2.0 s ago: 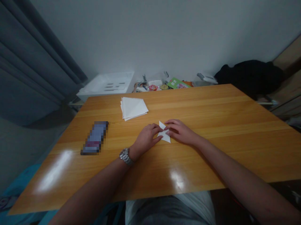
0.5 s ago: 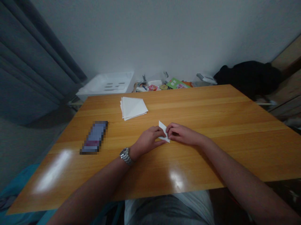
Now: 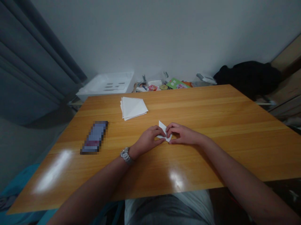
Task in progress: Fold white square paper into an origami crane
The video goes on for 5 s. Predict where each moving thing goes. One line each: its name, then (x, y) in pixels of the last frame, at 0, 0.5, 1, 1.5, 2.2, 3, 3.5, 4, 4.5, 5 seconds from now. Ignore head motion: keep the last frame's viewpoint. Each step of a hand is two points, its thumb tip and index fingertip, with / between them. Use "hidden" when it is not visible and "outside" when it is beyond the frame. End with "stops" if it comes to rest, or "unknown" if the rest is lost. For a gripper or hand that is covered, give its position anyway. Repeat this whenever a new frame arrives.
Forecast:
left hand: (165, 140)/(167, 138) (165, 140)/(167, 138) (166, 139)/(166, 138) (163, 134)/(163, 135) (161, 131)/(159, 133) (161, 125)/(160, 122) (159, 125)/(158, 123) (160, 128)/(160, 127) stops
right hand: (170, 144)/(168, 139) (170, 143)/(169, 142) (169, 140)/(169, 141) (167, 137)/(164, 132) (166, 129)/(167, 132) (165, 129)/(164, 121) (165, 130)/(165, 123) (165, 129)/(162, 125) (166, 129)/(162, 125) (166, 129)/(165, 126)

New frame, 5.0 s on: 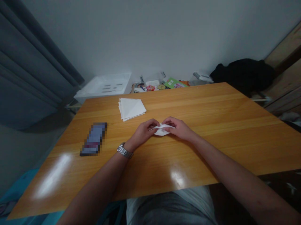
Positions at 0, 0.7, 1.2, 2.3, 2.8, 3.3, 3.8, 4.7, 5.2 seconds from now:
left hand: (159, 129)/(160, 127) (162, 128)/(160, 129) (161, 128)/(159, 129) (161, 133)/(161, 133) (160, 127)/(161, 128) (160, 130)/(159, 132) (158, 129)/(158, 130) (162, 127)/(158, 120) (158, 129)/(159, 126)
right hand: (165, 128)/(163, 125) (165, 128)/(163, 127) (165, 130)/(162, 130) (165, 133)/(163, 132) (167, 128)/(166, 130) (166, 129)/(165, 131) (165, 129)/(164, 130) (163, 129)/(162, 123) (164, 127)/(165, 122)

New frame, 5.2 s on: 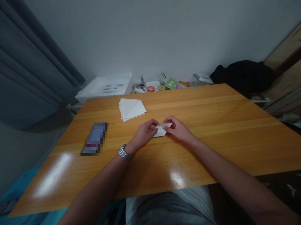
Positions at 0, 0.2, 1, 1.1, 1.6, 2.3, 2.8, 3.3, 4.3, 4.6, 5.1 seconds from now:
right hand: (164, 128)/(165, 123) (164, 129)/(163, 127) (166, 126)/(165, 126) (165, 126)/(164, 125) (164, 128)/(163, 124) (164, 126)/(163, 126) (165, 125)/(164, 125) (166, 123)/(166, 121) (167, 121)/(166, 122) stops

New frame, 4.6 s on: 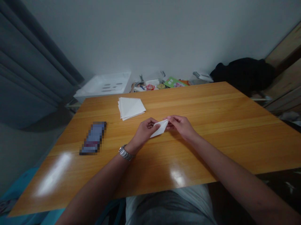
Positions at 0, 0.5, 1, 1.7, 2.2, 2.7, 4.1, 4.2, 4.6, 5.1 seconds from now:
left hand: (161, 125)/(158, 126) (161, 126)/(159, 126) (162, 135)/(164, 132) (161, 132)/(162, 131) (160, 129)/(161, 129) (161, 131)/(162, 131) (157, 130)/(159, 125) (156, 129)/(158, 127) (157, 131)/(160, 126) (160, 132)/(161, 131)
right hand: (168, 118)/(165, 120) (167, 120)/(166, 121) (168, 123)/(168, 124) (164, 132)/(163, 131) (164, 128)/(164, 130) (164, 128)/(163, 129) (165, 130)/(160, 129) (165, 130)/(161, 129) (164, 131)/(162, 132) (162, 132)/(161, 131)

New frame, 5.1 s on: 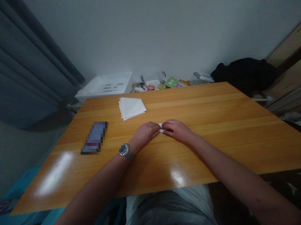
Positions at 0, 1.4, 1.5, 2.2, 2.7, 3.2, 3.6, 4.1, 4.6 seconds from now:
left hand: (160, 132)/(161, 131) (159, 128)/(161, 128) (158, 128)/(161, 127) (160, 133)/(161, 131) (160, 133)/(161, 130) (161, 132)/(162, 129) (160, 127)/(161, 122) (161, 131)/(162, 129) (161, 129)/(162, 130)
right hand: (163, 132)/(161, 131) (164, 128)/(163, 127) (164, 128)/(163, 127) (166, 127)/(163, 127) (166, 130)/(165, 130) (166, 127)/(165, 128) (167, 124)/(166, 126) (165, 129)/(164, 127) (165, 129)/(164, 130)

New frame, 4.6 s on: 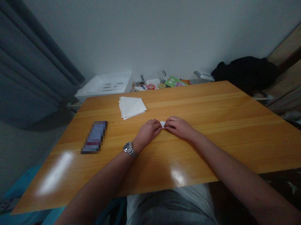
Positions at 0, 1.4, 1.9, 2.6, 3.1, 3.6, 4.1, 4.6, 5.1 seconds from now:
left hand: (162, 128)/(162, 129) (158, 129)/(159, 123) (159, 132)/(159, 128) (160, 131)/(162, 130) (160, 129)/(161, 130) (160, 127)/(160, 127) (160, 128)/(160, 129) (158, 127)/(160, 126) (159, 128)/(163, 128)

